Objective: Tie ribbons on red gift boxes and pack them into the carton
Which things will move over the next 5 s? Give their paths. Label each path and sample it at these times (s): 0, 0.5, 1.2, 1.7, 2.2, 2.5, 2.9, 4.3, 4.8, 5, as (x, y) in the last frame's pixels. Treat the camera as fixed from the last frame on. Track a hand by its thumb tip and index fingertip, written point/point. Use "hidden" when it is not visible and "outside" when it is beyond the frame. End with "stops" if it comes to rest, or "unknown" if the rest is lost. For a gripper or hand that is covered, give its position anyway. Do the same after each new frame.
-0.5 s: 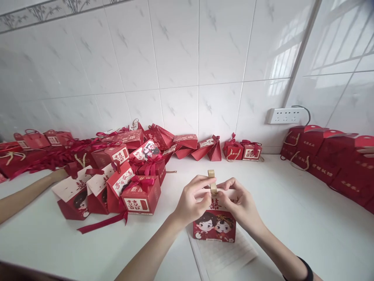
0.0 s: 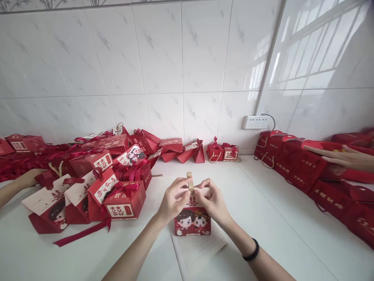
red gift box with cartoon couple and gold loop: (192, 216) (192, 215) outside outside outside outside outside outside outside outside
clear pen with black grip: hidden hidden (212, 203) (214, 206) (215, 209) (216, 217) (203, 204) hidden hidden hidden
left hand: (190, 191)/(191, 178) (187, 211)/(185, 199) outside/(50, 280) unknown
right hand: (195, 189)/(201, 190) (201, 195)/(200, 198) (191, 219)/(189, 219) (197, 209)/(195, 207) (213, 198)/(207, 193) (210, 202)/(207, 201) (206, 200)/(198, 198) unknown

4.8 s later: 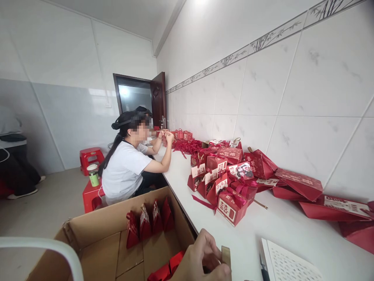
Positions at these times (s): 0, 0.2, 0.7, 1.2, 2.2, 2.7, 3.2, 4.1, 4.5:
red gift box with cartoon couple and gold loop: (221, 277) outside outside outside outside outside (182, 264) (183, 243) (170, 239)
clear pen with black grip: hidden hidden (223, 264) (208, 241) (194, 238) (194, 234) (223, 236) outside outside
left hand: (231, 270)/(217, 257) (227, 270)/(228, 267) (193, 241)/(197, 220) (186, 232)/(193, 213) (176, 230)/(184, 210) (172, 238)/(182, 208) (172, 221)/(175, 203) (169, 207)/(167, 198) (157, 210)/(154, 200)

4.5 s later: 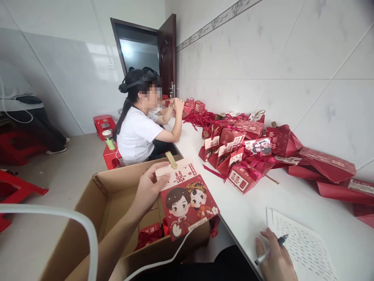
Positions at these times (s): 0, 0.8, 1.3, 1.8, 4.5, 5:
red gift box with cartoon couple and gold loop: (186, 198) (153, 191) (137, 185) (135, 185) hidden hidden
clear pen with black grip: (272, 250) hidden hidden (273, 248) outside outside
left hand: (173, 173)/(169, 165) (143, 180)/(145, 177) (131, 184)/(132, 181) (126, 194)/(124, 188) unknown

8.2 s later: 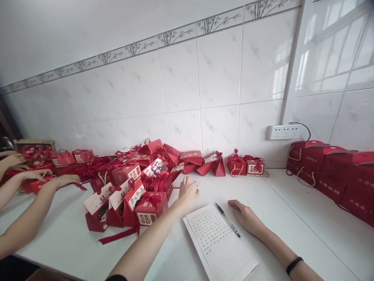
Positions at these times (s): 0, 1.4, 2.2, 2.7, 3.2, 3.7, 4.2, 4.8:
red gift box with clear window and red loop: (155, 169) (229, 220) (229, 246) (229, 250) stops
left hand: (196, 191)/(198, 187) (220, 208)/(218, 199) (226, 211)/(233, 210) (228, 210)/(236, 205) (227, 217)/(236, 204) stops
right hand: (234, 211)/(227, 204) (238, 206)/(238, 199) (233, 219)/(233, 220) stops

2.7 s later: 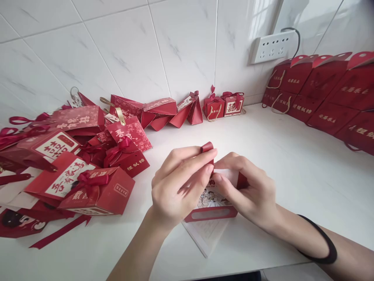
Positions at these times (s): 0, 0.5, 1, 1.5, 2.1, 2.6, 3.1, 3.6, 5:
left hand: (206, 164)/(221, 155) (205, 176)/(222, 152) (206, 176)/(221, 151) (206, 176)/(221, 150) (203, 174)/(218, 149) (203, 174)/(219, 148) (202, 174)/(217, 149) (203, 175)/(217, 147) (201, 175)/(215, 149)

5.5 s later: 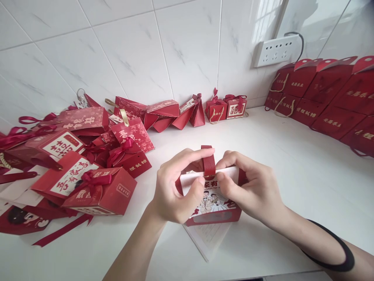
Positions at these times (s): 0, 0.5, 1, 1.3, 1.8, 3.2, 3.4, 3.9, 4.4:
red gift box with clear window and red loop: (211, 198) (211, 198) (219, 179) (220, 168) (194, 148) (200, 154) (198, 155) (196, 153) (178, 135)
clear pen with black grip: hidden hidden hidden hidden (218, 176) hidden hidden hidden (218, 157)
left hand: (205, 178)/(219, 153) (206, 176)/(218, 152) (208, 173)/(199, 135) (205, 159)/(205, 159) (176, 144)/(184, 147) (177, 141)/(190, 145) (178, 145)/(188, 147) (176, 145)/(181, 147) (160, 140)/(166, 138)
right hand: (218, 174)/(220, 179) (216, 171)/(219, 179) (238, 149)/(247, 132) (244, 131)/(240, 125) (228, 149)/(212, 143) (222, 140)/(206, 151) (229, 137)/(210, 150) (214, 167)/(210, 165) (221, 161)/(212, 159)

